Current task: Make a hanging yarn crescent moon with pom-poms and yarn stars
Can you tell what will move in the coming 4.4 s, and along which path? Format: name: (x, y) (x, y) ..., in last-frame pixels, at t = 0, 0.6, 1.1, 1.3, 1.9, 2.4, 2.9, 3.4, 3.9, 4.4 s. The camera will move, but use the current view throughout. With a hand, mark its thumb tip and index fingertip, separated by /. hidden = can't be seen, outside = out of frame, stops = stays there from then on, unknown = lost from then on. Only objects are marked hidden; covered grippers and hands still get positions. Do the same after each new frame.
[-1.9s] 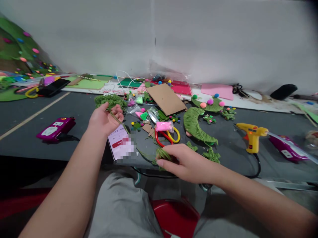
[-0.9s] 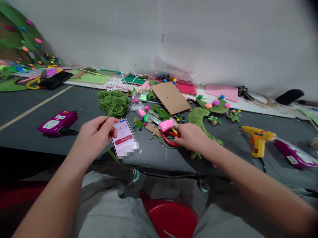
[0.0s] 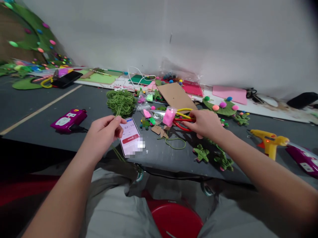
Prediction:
red and yellow scissors: (177, 117) (156, 106) (150, 104) (150, 103) (146, 103) (143, 102) (158, 105) (185, 124) (173, 121) (173, 122)
long green yarn length: (118, 153) (116, 150) (117, 150) (119, 152) (121, 152) (122, 153) (125, 173) (207, 199) (217, 189) (201, 173)
pink clay packet: (169, 117) (152, 125) stops
left hand: (125, 119)/(126, 125) (118, 118)/(122, 123) (126, 117)/(128, 124) (131, 118)/(134, 125) (130, 118)/(134, 125) (133, 118)/(136, 125) (156, 142)/(154, 158) (218, 215)/(197, 228) (229, 204)/(212, 218) (242, 145)/(232, 158)
right hand: (183, 122)/(191, 121) (164, 110)/(170, 103) (156, 107)/(162, 98) (158, 107)/(163, 98) (154, 105)/(157, 96) (152, 103)/(155, 96) (163, 107)/(170, 103) (189, 129)/(201, 131) (174, 126)/(182, 126) (222, 119)/(207, 135)

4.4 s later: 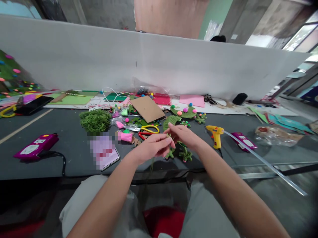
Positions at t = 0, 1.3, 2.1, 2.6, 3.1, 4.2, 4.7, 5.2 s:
long green yarn length: (152, 165) (174, 146) (164, 146) (148, 141) (167, 111) (173, 131) (141, 78) (144, 137)
left hand: (174, 140)/(174, 150) (174, 141)/(175, 148) (169, 136)/(168, 142) (137, 95)/(140, 101) (149, 71)/(170, 59) unknown
right hand: (168, 124)/(164, 137) (180, 127)/(179, 125) (204, 120)/(207, 116) (202, 122)/(203, 118) (150, 150)/(147, 146) (267, 123)/(271, 119) (174, 128)/(171, 126) (170, 129)/(167, 127)

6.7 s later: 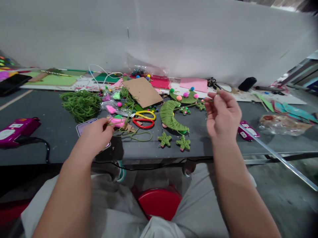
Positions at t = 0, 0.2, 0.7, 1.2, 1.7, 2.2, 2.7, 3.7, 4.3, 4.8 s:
red and yellow scissors: (139, 117) (139, 117) (139, 117) (139, 117) (137, 119) (150, 110) (154, 113) (180, 115) (171, 132) (166, 134)
long green yarn length: (128, 130) (126, 130) (120, 125) (125, 134) (116, 133) (114, 129) (130, 137) (127, 126) (130, 128) (129, 129)
left hand: (113, 125)/(111, 131) (120, 128)/(117, 119) (158, 126)/(159, 127) (126, 112)/(131, 120) (115, 104)/(123, 109) (110, 101)/(119, 100) (146, 123)/(147, 128) (127, 95)/(134, 94) (135, 106)/(134, 107) (135, 104)/(136, 103)
right hand: (216, 96)/(220, 93) (231, 96)/(236, 91) (193, 62)/(197, 47) (151, 115)/(150, 115) (143, 123)/(146, 120) (156, 115)/(161, 116) (159, 118)/(165, 117) (185, 125)/(183, 117) (172, 138)/(180, 131) (166, 141)/(175, 134)

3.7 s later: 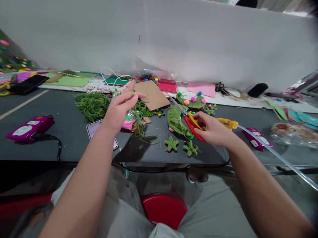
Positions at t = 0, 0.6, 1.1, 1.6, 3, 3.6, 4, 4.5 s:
red and yellow scissors: (189, 120) (180, 136) (175, 139) (173, 130) (151, 121) stops
short green yarn piece: hidden hidden hidden (103, 83) (181, 122) (181, 127) (179, 132) (183, 132)
left hand: (139, 98)/(146, 97) (146, 109)/(145, 110) (146, 108)/(147, 106) (125, 94)/(130, 89) (169, 128)/(172, 126) (184, 133)/(181, 127) (173, 127)/(173, 125) (181, 131)/(178, 129)
right hand: (194, 130)/(192, 122) (180, 143)/(188, 135) (174, 145)/(183, 139) (173, 135)/(180, 132) (192, 116)/(189, 118) (187, 127)/(181, 122) (190, 131)/(185, 128) (187, 126)/(182, 125)

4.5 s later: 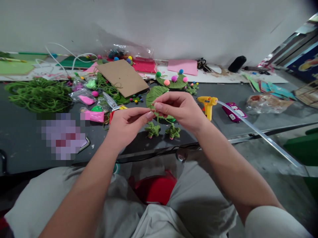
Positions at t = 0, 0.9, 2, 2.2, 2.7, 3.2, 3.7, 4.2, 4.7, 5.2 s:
short green yarn piece: (157, 116) (154, 115) (156, 138) (151, 131) (151, 131) (150, 131) (151, 132) (150, 129) (150, 125) (148, 125)
left hand: (155, 115)/(154, 113) (156, 115)/(159, 118) (161, 108)/(158, 113) (158, 111)/(154, 114) (157, 110)/(155, 116) (158, 110)/(154, 117) (155, 111)/(154, 116) (154, 104)/(153, 104) (151, 99)/(150, 103) (150, 99)/(148, 105)
right hand: (156, 107)/(155, 107) (155, 102)/(155, 101) (155, 89)/(157, 91) (155, 99)/(155, 100) (154, 97)/(154, 98) (153, 94)/(153, 95) (151, 94)/(152, 95) (150, 95)/(150, 96) (148, 93)/(148, 93) (149, 92)/(148, 95)

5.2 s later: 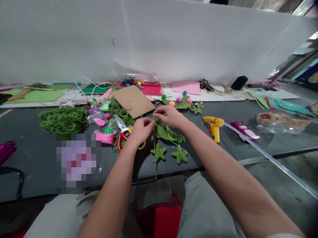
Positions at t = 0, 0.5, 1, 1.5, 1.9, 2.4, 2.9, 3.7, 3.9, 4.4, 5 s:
yellow hot glue gun: (214, 125) (214, 125) (215, 125) (175, 112) (161, 116) (162, 117) (162, 117) (162, 121) (162, 123) (161, 125) (189, 112)
left hand: (157, 122)/(155, 126) (156, 120)/(154, 123) (154, 118)/(154, 120) (148, 117)/(149, 121) (150, 119)/(151, 123) stops
right hand: (156, 115)/(155, 118) (191, 156)/(205, 160) (210, 128)/(215, 135) (175, 120)/(177, 119) (163, 120)/(168, 125) (162, 121)/(166, 123) (162, 122)/(166, 124) (163, 127)/(170, 131) (164, 128)/(171, 132) (164, 130)/(173, 135) (186, 116)/(191, 120)

